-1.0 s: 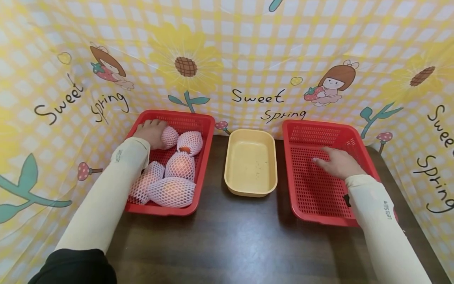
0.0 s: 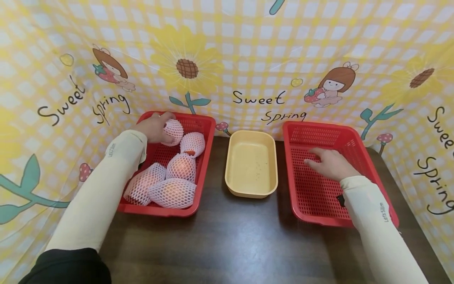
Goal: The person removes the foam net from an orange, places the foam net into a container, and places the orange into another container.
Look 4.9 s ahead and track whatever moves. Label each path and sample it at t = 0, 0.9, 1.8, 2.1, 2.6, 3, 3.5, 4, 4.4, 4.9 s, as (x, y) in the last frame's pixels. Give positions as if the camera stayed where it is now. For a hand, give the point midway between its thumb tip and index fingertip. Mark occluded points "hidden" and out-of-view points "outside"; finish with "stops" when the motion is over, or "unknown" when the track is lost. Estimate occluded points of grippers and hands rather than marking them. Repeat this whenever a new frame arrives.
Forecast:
orange: (171, 132) (199, 129) (240, 156) (246, 158) (252, 157) (260, 153) (275, 146) (292, 134) (303, 135) (299, 143)
white foam net: (172, 132) (202, 130) (243, 158) (249, 159) (253, 159) (256, 157) (249, 148) (242, 150) (244, 155) (242, 164)
left hand: (169, 129) (192, 129) (229, 158) (235, 161) (239, 162) (239, 159) (226, 147) (220, 145) (224, 153) (225, 159)
right hand: (296, 158) (278, 159) (256, 157) (258, 152) (251, 160) (254, 155) (267, 142) (281, 132) (291, 132) (289, 141)

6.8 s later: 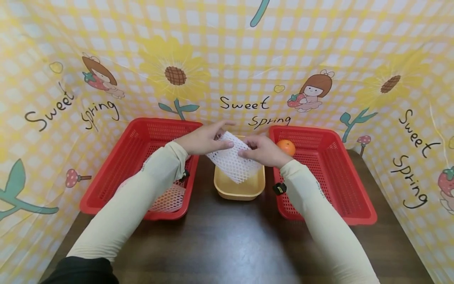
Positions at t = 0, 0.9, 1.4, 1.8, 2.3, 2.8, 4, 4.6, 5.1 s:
white foam net: (233, 158) (238, 134) (238, 139) (238, 148) (235, 164) (236, 168) (233, 168) (229, 167) (229, 167)
left hand: (228, 133) (228, 131) (227, 139) (227, 143) (226, 152) (228, 152) (228, 152) (177, 145) (179, 143)
right hand: (231, 151) (240, 128) (234, 147) (231, 152) (230, 153) (227, 159) (233, 155) (232, 141) (236, 144)

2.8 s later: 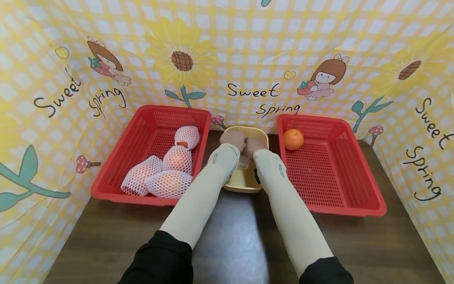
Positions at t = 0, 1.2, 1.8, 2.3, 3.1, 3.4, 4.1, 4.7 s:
orange: (186, 138) (186, 138) (186, 138) (191, 133) (188, 131) (192, 124) (223, 132) (234, 137)
white foam net: (187, 136) (187, 136) (187, 136) (192, 132) (190, 131) (193, 124) (226, 133) (238, 137)
left hand: (234, 142) (235, 142) (184, 135) (185, 133) (182, 130) (188, 122) (218, 132) (226, 137)
right hand: (234, 150) (239, 146) (240, 131) (243, 134) stops

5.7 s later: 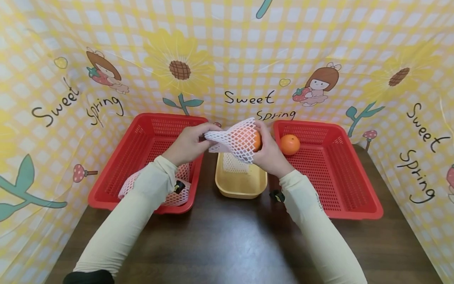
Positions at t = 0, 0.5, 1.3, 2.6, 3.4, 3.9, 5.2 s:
orange: (248, 140) (258, 136) (264, 134) (292, 138) (291, 159) (291, 160) (295, 165)
white foam net: (234, 140) (227, 138) (226, 138) (228, 149) (222, 164) (223, 167) (238, 166)
left hand: (213, 138) (205, 136) (205, 137) (210, 140) (212, 144) (214, 145) (233, 141)
right hand: (239, 138) (247, 135) (254, 132) (281, 136) (280, 157) (280, 157) (248, 144)

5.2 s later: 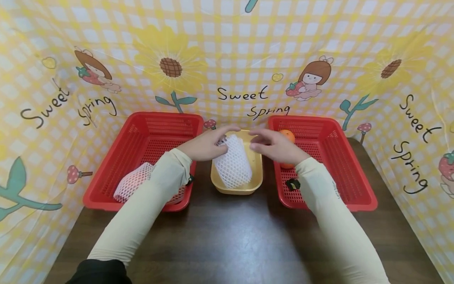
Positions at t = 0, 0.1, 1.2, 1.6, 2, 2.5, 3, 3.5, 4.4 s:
white foam net: (233, 163) (235, 162) (239, 138) (240, 140) (241, 143) (242, 146) (244, 144) (244, 151) (242, 150)
left hand: (226, 138) (228, 137) (223, 125) (228, 134) (231, 139) (233, 142) (237, 139) (233, 148) (231, 154)
right hand: (242, 141) (237, 143) (245, 126) (239, 136) (236, 139) (239, 146) (241, 146) (242, 150) (237, 158)

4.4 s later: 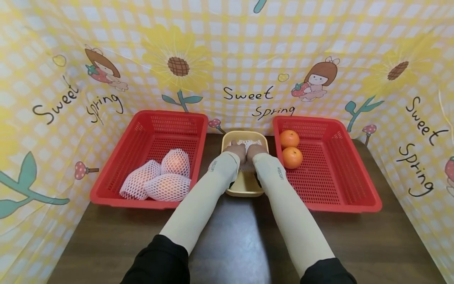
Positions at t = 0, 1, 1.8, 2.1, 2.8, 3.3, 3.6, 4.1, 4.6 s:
white foam net: (247, 150) (254, 158) stops
orange: (175, 164) (175, 164) (183, 152) (183, 151) (182, 152) (185, 141) (197, 138) (228, 149) (239, 147)
white foam net: (175, 163) (175, 163) (186, 152) (185, 152) (184, 152) (186, 142) (198, 138) (228, 150) (236, 149)
left hand: (236, 154) (177, 160) (180, 149) (178, 149) (178, 149) (179, 142) (192, 137) (222, 150) (230, 149)
right hand: (241, 158) (245, 144) (242, 150) (239, 153) (239, 155) (235, 155) (229, 152) (238, 142) (236, 145)

